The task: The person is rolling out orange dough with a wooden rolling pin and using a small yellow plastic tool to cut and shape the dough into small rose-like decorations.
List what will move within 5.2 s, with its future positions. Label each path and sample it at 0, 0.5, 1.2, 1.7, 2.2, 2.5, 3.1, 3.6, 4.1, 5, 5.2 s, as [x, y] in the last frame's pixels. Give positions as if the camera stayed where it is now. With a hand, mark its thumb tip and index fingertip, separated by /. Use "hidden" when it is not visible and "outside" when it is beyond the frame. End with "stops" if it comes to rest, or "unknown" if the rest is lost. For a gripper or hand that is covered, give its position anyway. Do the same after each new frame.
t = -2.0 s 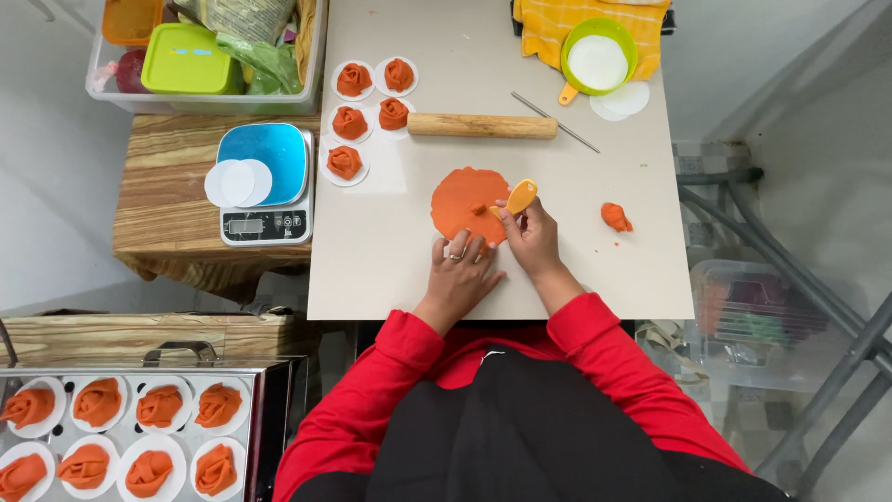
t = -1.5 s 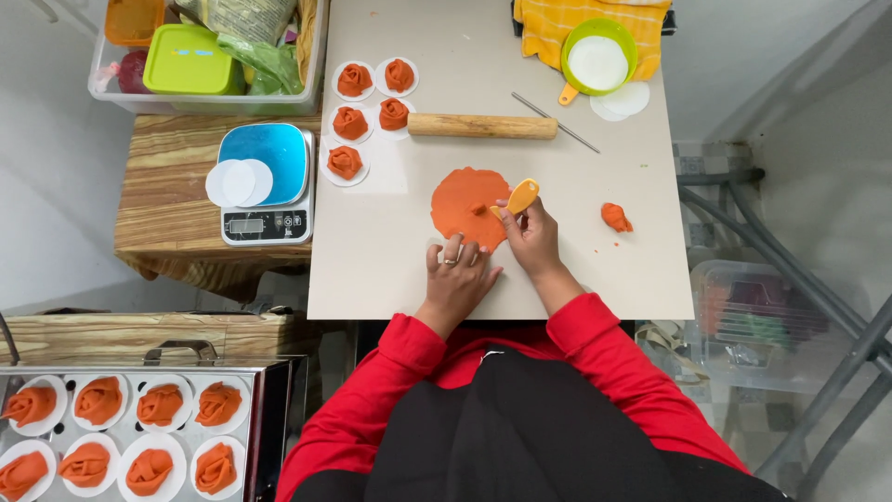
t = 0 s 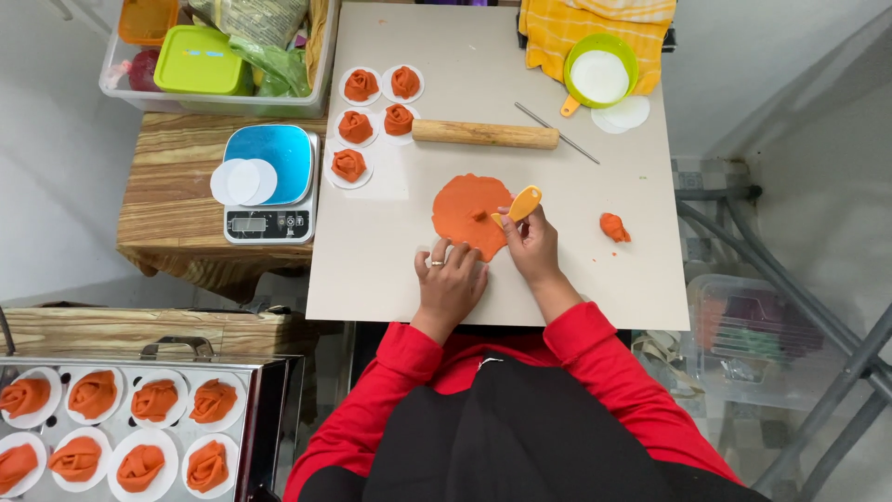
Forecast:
small yellow plastic cutting tool: [520, 208] [520, 207] [528, 203] [531, 200] [531, 200] [530, 200] [510, 207] [501, 207] [499, 206] [539, 233] [553, 234]
left hand: [485, 266]/[476, 254] [492, 275]/[487, 259] [484, 229]/[472, 208] [479, 215]/[473, 210] [483, 215]/[474, 207] [478, 219]/[476, 209] [468, 220]/[470, 210] [469, 217]/[475, 215] [471, 214]/[478, 212] [478, 224]/[474, 206] [482, 240]/[466, 207]
right hand: [504, 216]/[512, 203] [503, 216]/[510, 209] [509, 213]/[518, 196] [511, 211]/[521, 193] [512, 212]/[520, 193] [511, 210]/[519, 194] [496, 219]/[502, 209] [486, 216]/[494, 211] [488, 214]/[494, 211] [525, 242]/[529, 238] [537, 241]/[542, 235]

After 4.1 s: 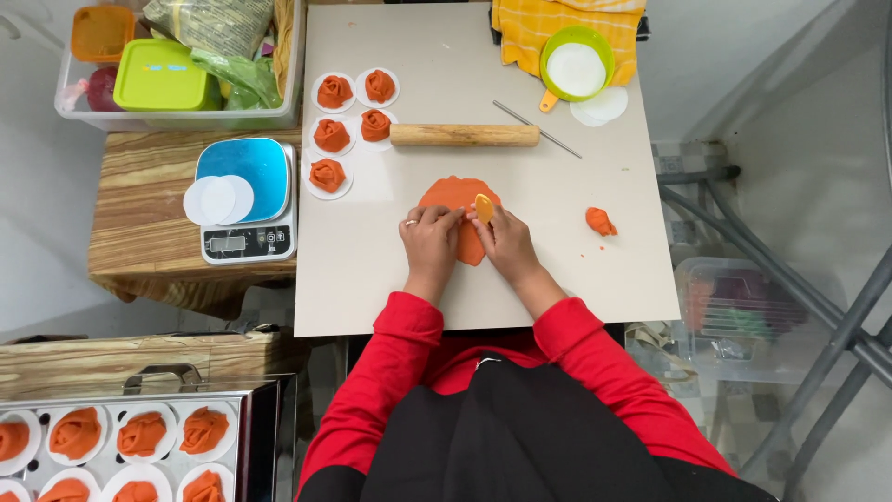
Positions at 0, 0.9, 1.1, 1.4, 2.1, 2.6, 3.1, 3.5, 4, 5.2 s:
small yellow plastic cutting tool: [482, 209] [524, 234] [539, 234] [546, 232] stops
left hand: [455, 218]/[462, 215] [464, 228]/[458, 210] [469, 244]/[450, 212] [476, 259]/[443, 215] [477, 258]/[448, 217] [466, 251]/[447, 217] stops
right hand: [472, 219]/[478, 215] [512, 244]/[516, 239] [523, 243]/[528, 235] [529, 238]/[534, 230] stops

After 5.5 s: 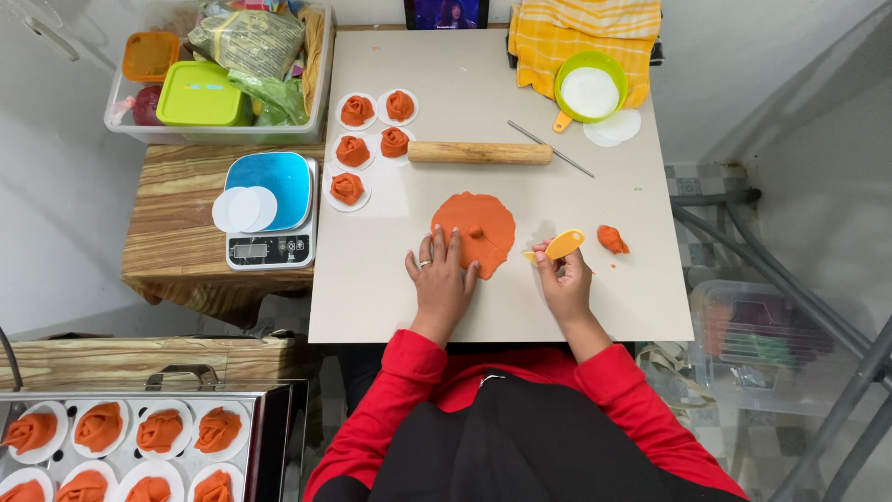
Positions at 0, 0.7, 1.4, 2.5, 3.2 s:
small yellow plastic cutting tool: [559, 247] [560, 247] [560, 246] [560, 246] [537, 211]
right hand: [540, 253]/[545, 246] [541, 254]/[545, 246] [541, 253]/[545, 247] [540, 254]/[544, 248] [521, 216]/[530, 215]

